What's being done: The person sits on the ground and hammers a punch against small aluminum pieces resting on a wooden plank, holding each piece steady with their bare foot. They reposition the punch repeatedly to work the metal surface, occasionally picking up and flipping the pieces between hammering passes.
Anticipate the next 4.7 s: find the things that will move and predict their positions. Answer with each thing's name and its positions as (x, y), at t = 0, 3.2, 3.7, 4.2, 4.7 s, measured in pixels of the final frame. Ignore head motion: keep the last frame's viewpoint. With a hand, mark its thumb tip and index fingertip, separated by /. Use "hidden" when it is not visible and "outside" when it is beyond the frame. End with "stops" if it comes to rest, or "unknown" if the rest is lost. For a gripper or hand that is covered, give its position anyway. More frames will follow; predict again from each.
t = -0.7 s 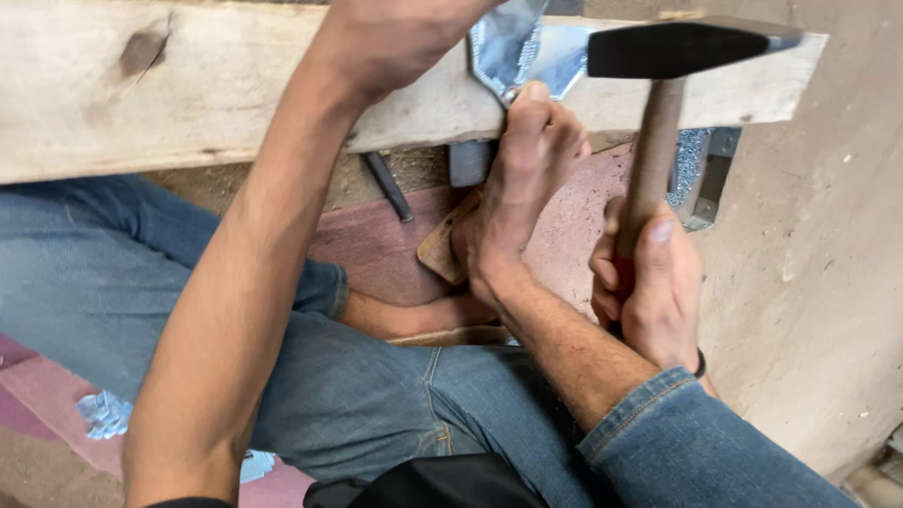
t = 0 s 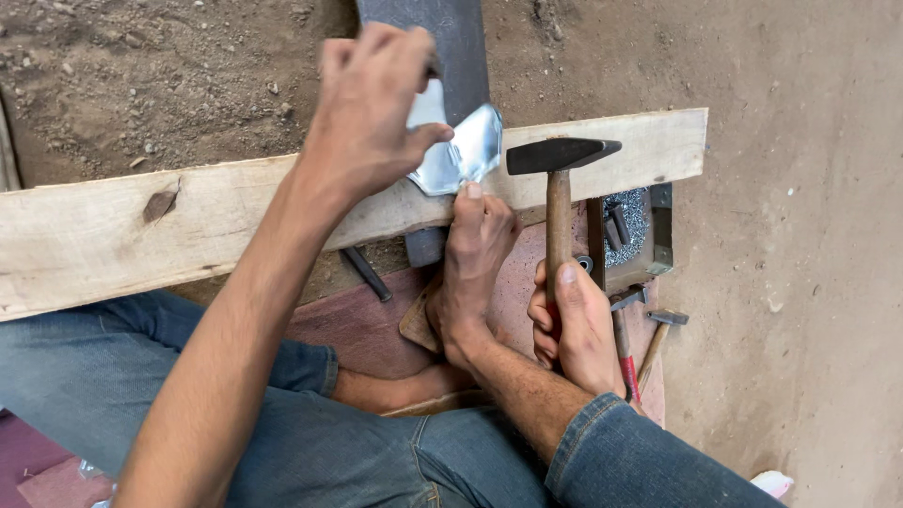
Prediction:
large wooden-handled hammer with black head: (559, 219) (679, 241) (660, 220) (557, 194) (521, 195)
dark steel punch: (430, 66) hidden hidden hidden (424, 127)
shiny V-shaped aluminum piece: (454, 148) (450, 175) stops
right hand: (569, 267)/(538, 285) (461, 217)/(477, 205) (481, 234)/(491, 232) (547, 232)/(525, 238) (546, 269)/(534, 272)

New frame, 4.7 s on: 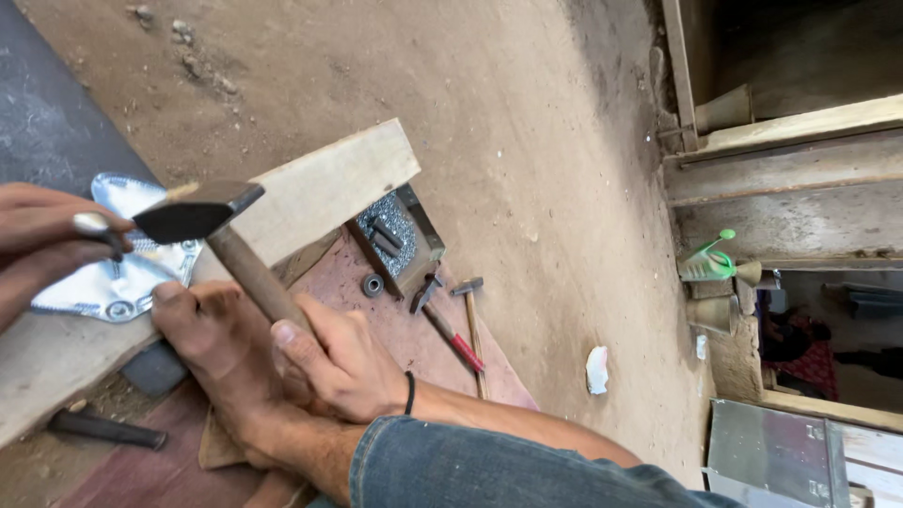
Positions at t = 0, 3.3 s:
large wooden-handled hammer with black head: (243, 265) (404, 267)
right hand: (302, 324)/(301, 329) (196, 304)/(174, 289)

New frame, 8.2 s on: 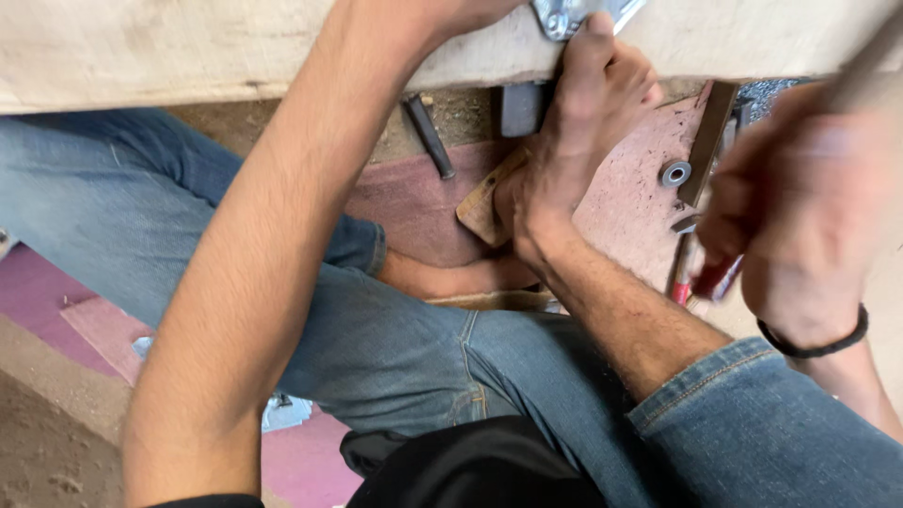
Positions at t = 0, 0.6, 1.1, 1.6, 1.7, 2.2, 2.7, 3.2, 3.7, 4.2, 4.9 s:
large wooden-handled hammer with black head: (847, 92) (810, 83) (853, 187) (728, 163) (657, 179) (624, 187) (586, 194) (618, 182) (662, 183) (672, 179) (654, 183)
right hand: (581, 57)/(591, 22) (573, 77)/(586, 48) (587, 36)/(607, 17) (552, 72)/(580, 62) (551, 63)/(568, 51) (578, 164)/(572, 167) (585, 223)/(575, 228) (603, 188)/(614, 179) (538, 50)/(561, 26) (548, 56)/(573, 28) (544, 65)/(543, 46)

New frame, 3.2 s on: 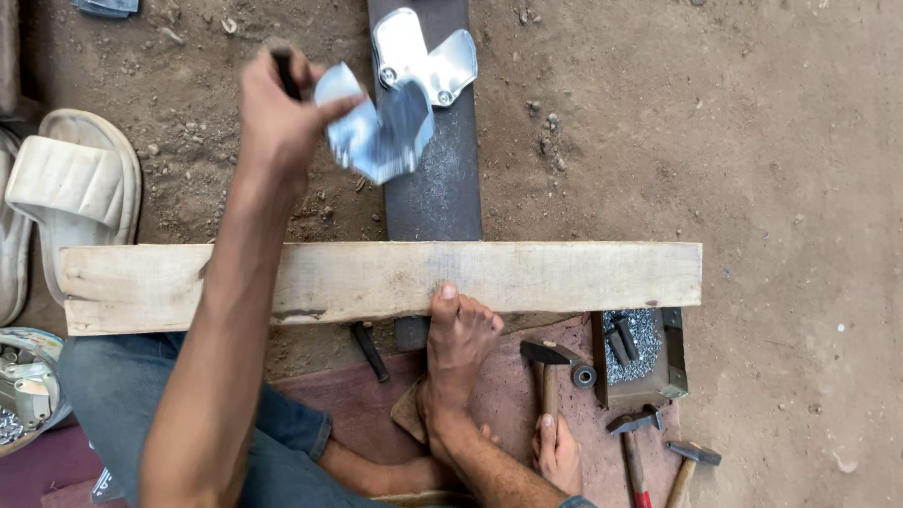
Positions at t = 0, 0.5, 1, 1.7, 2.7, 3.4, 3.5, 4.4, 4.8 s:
large wooden-handled hammer with black head: (549, 388) (546, 391) (544, 388) (546, 391) (602, 310) (583, 295) (642, 312) (650, 341) (577, 305)
dark steel punch: (285, 73) (380, 205) hidden hidden (482, 243) (487, 245) (491, 246) (495, 249) (455, 226)
shiny V-shaped aluminum piece: (375, 130) (415, 264) (407, 285) (407, 285) (407, 285) (407, 285) (407, 285) (407, 285) (401, 274)
left hand: (359, 97)/(311, 81) (412, 245)/(389, 212) outside (204, 381)/(215, 317) (476, 251)/(492, 236) (479, 259)/(495, 246) (478, 252)/(489, 239) (484, 259)/(496, 248) (457, 239)/(454, 212)
right hand: (537, 393)/(545, 386) (452, 299)/(451, 290) (453, 304)/(453, 293) (458, 307)/(449, 298) (589, 394)/(570, 394) (578, 356)/(565, 368) (602, 366)/(583, 363) (607, 382)/(583, 377) (569, 364)/(561, 381)

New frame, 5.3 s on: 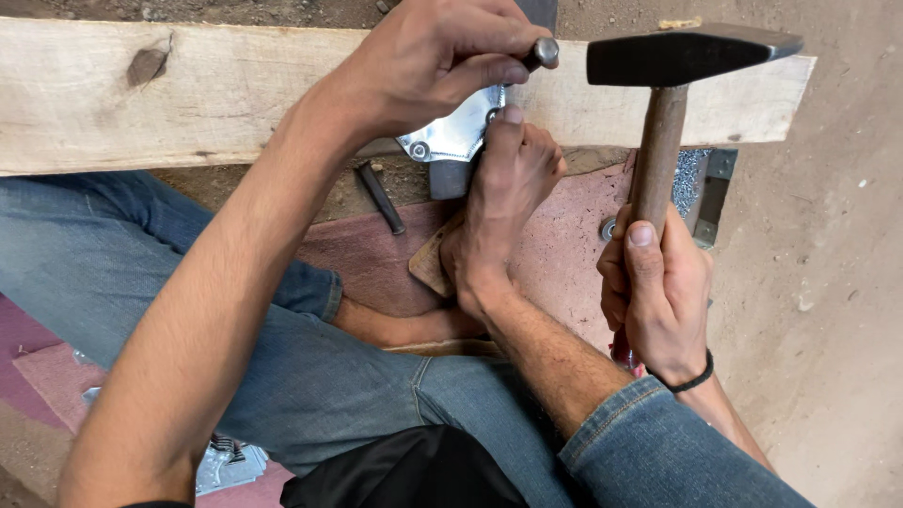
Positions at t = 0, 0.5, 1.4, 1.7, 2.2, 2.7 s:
large wooden-handled hammer with black head: (660, 148) (674, 128) (672, 132) (674, 134) (798, 166) (600, 158)
dark steel punch: (535, 55) (549, 59) (553, 59) (551, 61) (561, 70) outside
shiny V-shaped aluminum piece: (454, 124) (454, 124) (454, 124) (454, 124) (454, 124) (480, 56)
left hand: (520, 77)/(543, 49) (537, 73)/(554, 53) (534, 82)/(557, 61) (537, 85)/(564, 61) (542, 95)/(545, 84) outside
right hand: (647, 227)/(623, 245) (657, 222)/(632, 234) (666, 216)/(641, 226) (676, 234)/(654, 242) (493, 131)/(502, 113) (597, 216)/(578, 237)

